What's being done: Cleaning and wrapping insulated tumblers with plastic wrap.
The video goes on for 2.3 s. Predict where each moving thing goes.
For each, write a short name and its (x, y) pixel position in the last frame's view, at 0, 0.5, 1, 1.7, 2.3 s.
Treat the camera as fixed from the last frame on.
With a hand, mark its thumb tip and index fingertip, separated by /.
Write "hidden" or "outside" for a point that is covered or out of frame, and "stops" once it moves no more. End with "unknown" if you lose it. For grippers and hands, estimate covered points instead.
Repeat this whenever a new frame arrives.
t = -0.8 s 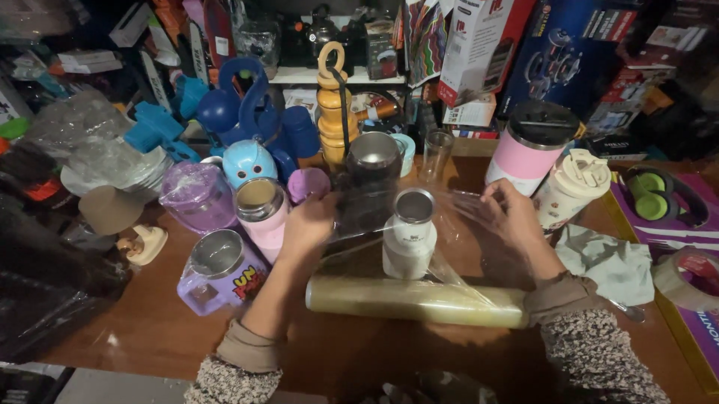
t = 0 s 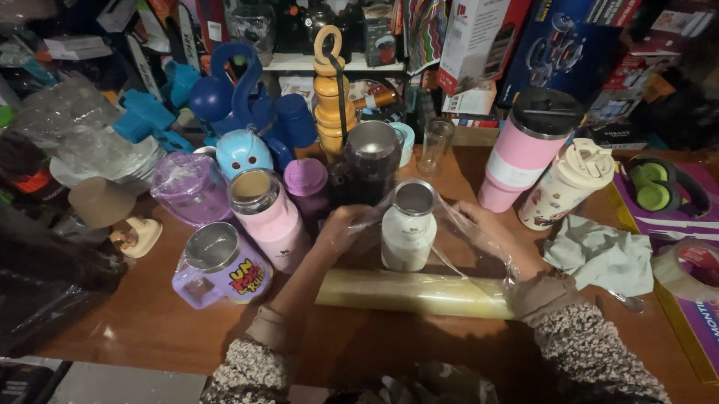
left hand: (369, 226)/(373, 213) (382, 204)/(376, 211) (364, 188)/(379, 205) (389, 209)/(400, 214) (398, 206)/(400, 211)
right hand: (451, 229)/(449, 221) (469, 203)/(466, 204) (483, 201)/(466, 202) (437, 197)/(432, 188) (416, 212)/(407, 203)

